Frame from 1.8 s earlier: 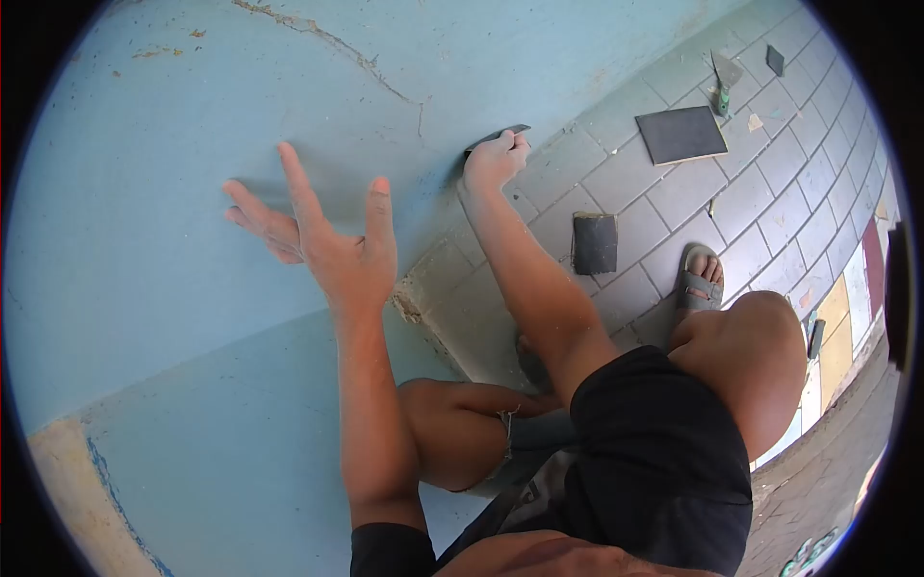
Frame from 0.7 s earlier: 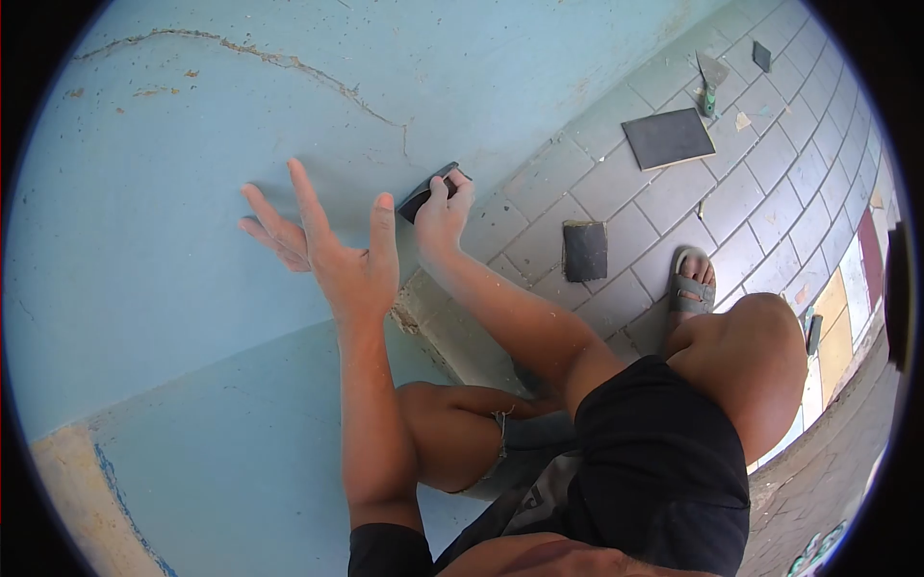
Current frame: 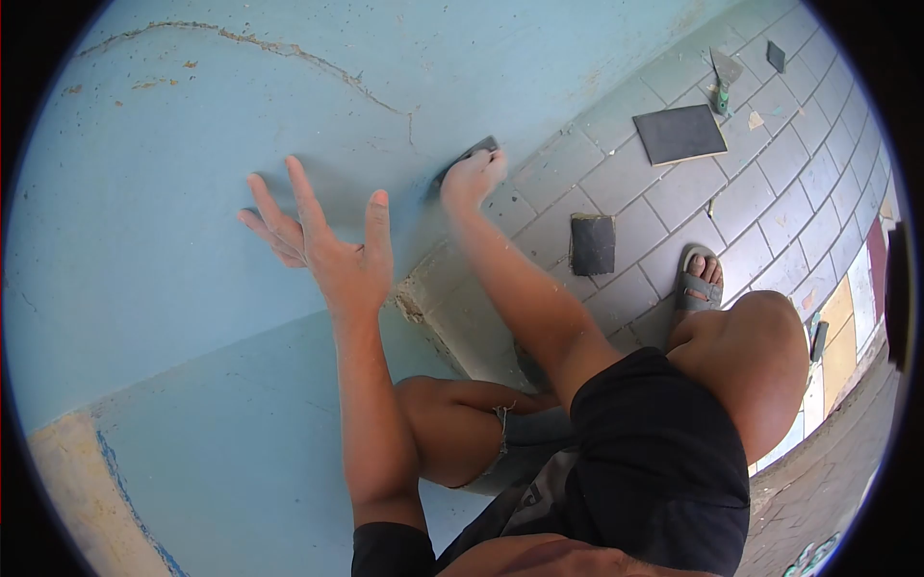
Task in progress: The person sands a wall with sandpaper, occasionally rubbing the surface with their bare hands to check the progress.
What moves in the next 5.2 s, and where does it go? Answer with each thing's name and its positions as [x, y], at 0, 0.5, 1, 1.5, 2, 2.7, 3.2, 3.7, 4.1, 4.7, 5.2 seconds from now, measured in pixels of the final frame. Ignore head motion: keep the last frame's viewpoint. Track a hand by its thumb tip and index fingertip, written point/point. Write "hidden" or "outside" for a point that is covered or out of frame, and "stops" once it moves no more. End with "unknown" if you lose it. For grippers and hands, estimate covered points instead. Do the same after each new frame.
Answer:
folded dark sandpaper: [466, 159] [429, 162] [485, 121] [530, 50] [448, 63] [426, 135] [458, 98] [577, 34] [554, 34] [549, 39] [545, 43]
right hand: [483, 149]/[486, 145] [415, 149]/[457, 144] [471, 103]/[525, 101] [465, 61]/[533, 55] [391, 110]/[467, 43] [389, 181]/[437, 116] [416, 135]/[477, 78] [476, 76]/[545, 64] [425, 105]/[505, 72] unknown

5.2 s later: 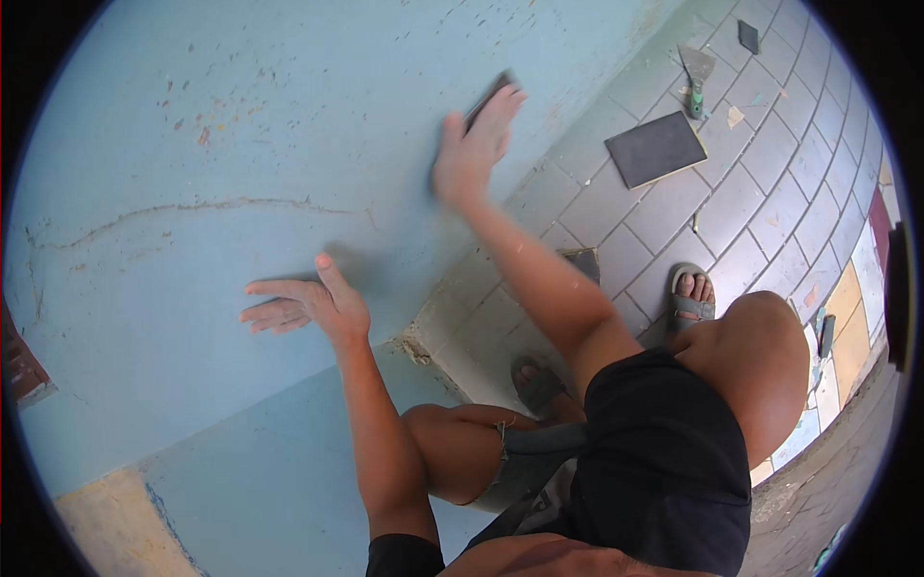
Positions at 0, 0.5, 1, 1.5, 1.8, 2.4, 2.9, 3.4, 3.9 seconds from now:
folded dark sandpaper: [487, 101] [527, 87] [519, 139] [499, 146] [486, 151] [514, 151] [488, 161] [479, 172] [491, 171]
left hand: [315, 254]/[243, 300] [360, 245]/[269, 259] [322, 255]/[245, 278] [334, 252]/[253, 276] [342, 255]/[262, 265] [341, 258]/[256, 268] [353, 244]/[265, 251] [364, 249]/[272, 251] [366, 264]/[282, 251]
right hand: [447, 112]/[512, 94] [501, 93]/[548, 82] [507, 130]/[533, 143] unknown

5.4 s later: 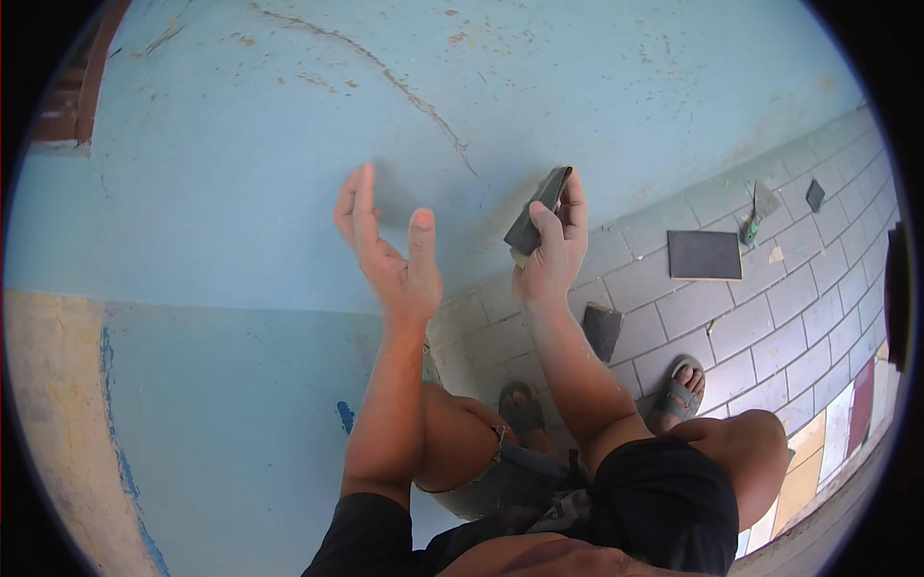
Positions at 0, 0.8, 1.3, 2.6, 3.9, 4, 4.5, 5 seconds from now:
folded dark sandpaper: [539, 211] [262, 252] [435, 180] [401, 203] [377, 144] [432, 167] [455, 195] [384, 139]
left hand: [426, 211]/[350, 173] [266, 259]/[238, 239] [462, 189]/[459, 145] [434, 209]/[414, 178] [433, 141]/[387, 101] [469, 178]/[455, 134] [475, 203]/[471, 165] [447, 143]/[407, 93]
right hand: [546, 201]/[575, 178] [370, 27]/outside unknown

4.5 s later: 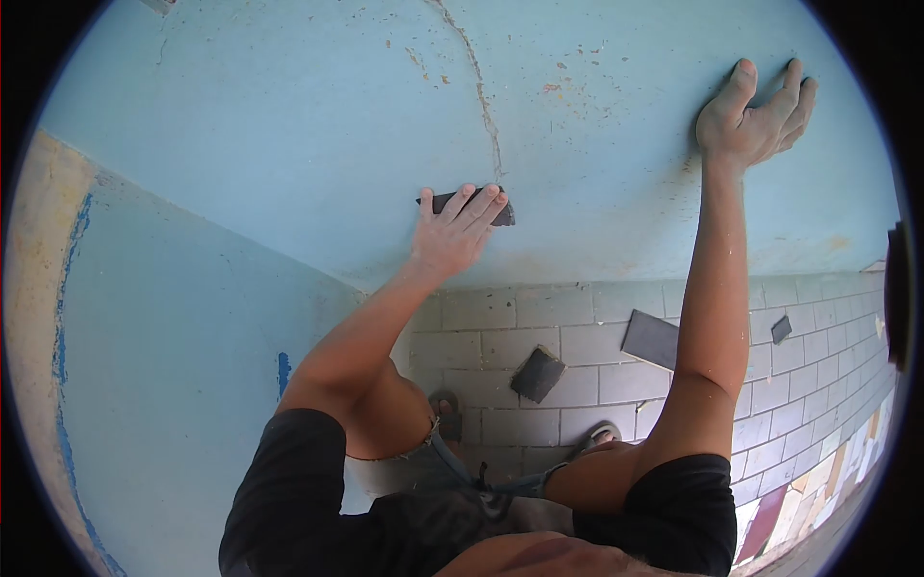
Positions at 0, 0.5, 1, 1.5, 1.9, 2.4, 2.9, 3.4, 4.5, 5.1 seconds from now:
folded dark sandpaper: [469, 208] [440, 137] [437, 130] [466, 200] [467, 193] [458, 142] [457, 160] [442, 172] [466, 195] [471, 158]
left hand: [482, 221]/[496, 188] [490, 163]/[482, 108] [478, 156]/[460, 102] [482, 206]/[492, 167] [486, 215]/[496, 178] [497, 173]/[491, 118] [475, 195]/[448, 131] [404, 176]/[435, 155] [442, 190]/[460, 155] [430, 185]/[455, 165]
right hand: [741, 61]/[794, 64] [738, 59]/[793, 63] [740, 54]/[795, 61] [743, 52]/[795, 63] [743, 55]/[795, 61] [744, 49]/[795, 60] [745, 52]/[795, 60] [747, 53]/[797, 60] [467, 163]/[485, 148] [454, 139]/[486, 121]

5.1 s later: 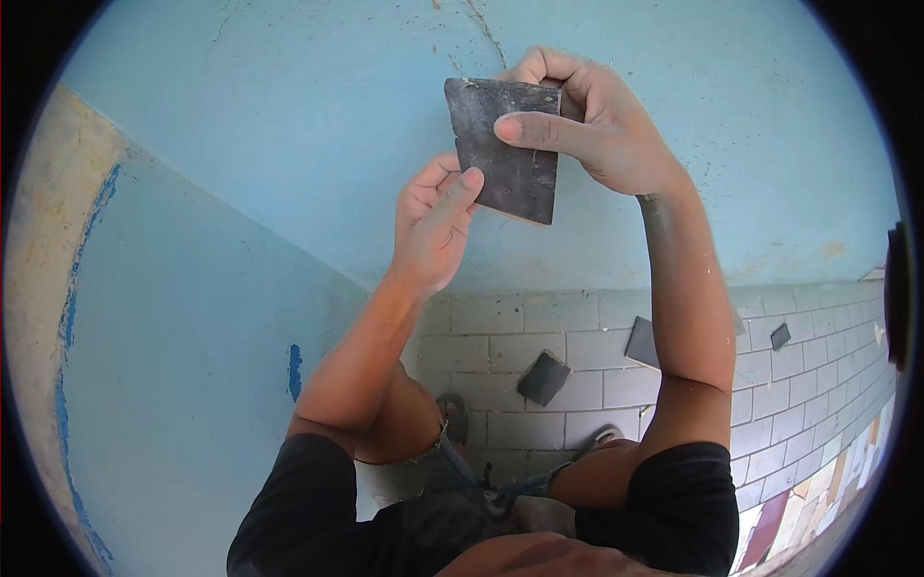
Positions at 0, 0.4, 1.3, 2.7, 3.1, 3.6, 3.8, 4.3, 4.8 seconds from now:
folded dark sandpaper: [507, 149] [522, 163] [592, 44] [590, 27] [443, 93] [396, 166] [377, 163] outside outside
left hand: [467, 172]/[488, 158] [478, 177]/[507, 158] [474, 190]/[466, 142] [331, 169]/[277, 163] [295, 162]/[271, 169] [384, 162]/[398, 126] [374, 157]/[380, 131] [433, 14]/outside outside
right hand: [500, 127]/[522, 117] [504, 155]/[520, 125] [536, 52]/[575, 26] [529, 37]/[560, 10] [436, 80]/[441, 58] [382, 113]/[391, 106] [450, 19]/outside unknown

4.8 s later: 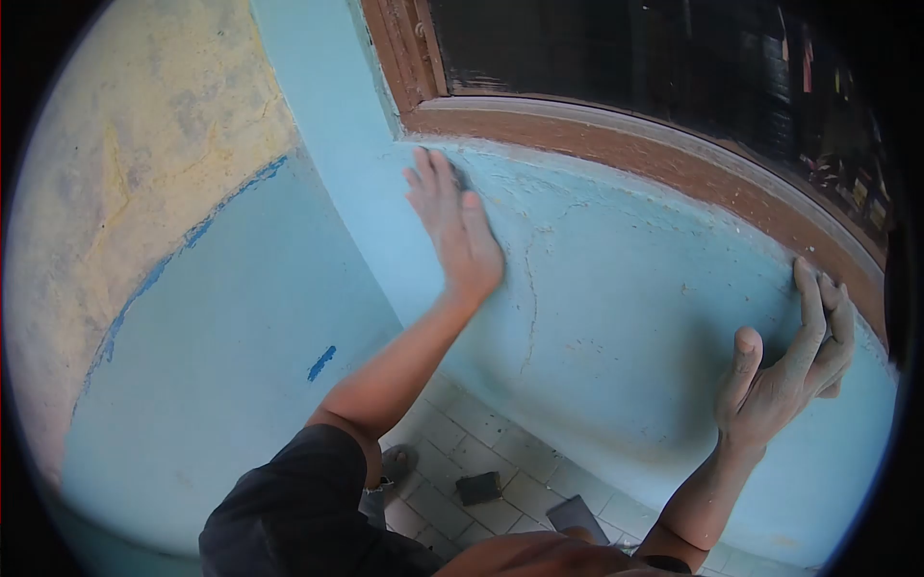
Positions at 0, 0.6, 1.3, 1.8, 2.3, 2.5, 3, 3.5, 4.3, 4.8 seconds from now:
folded dark sandpaper: [452, 179] [485, 180] [572, 205] [366, 171] [421, 188] [389, 186] [432, 291] [516, 196] hidden hidden
left hand: [473, 196]/[436, 154] [511, 202]/[480, 155] [616, 265]/[620, 205] [410, 182]/[382, 163] [423, 200]/[401, 170] [410, 198]/[402, 168] [402, 273]/[433, 254] unknown
right hand: [745, 331]/[805, 262] [745, 296]/[803, 258] [760, 257]/[803, 256] [769, 279]/[807, 259] [767, 281]/[808, 257] [768, 285]/[808, 256] [443, 317]/[479, 285] [528, 188]/[549, 184] unknown

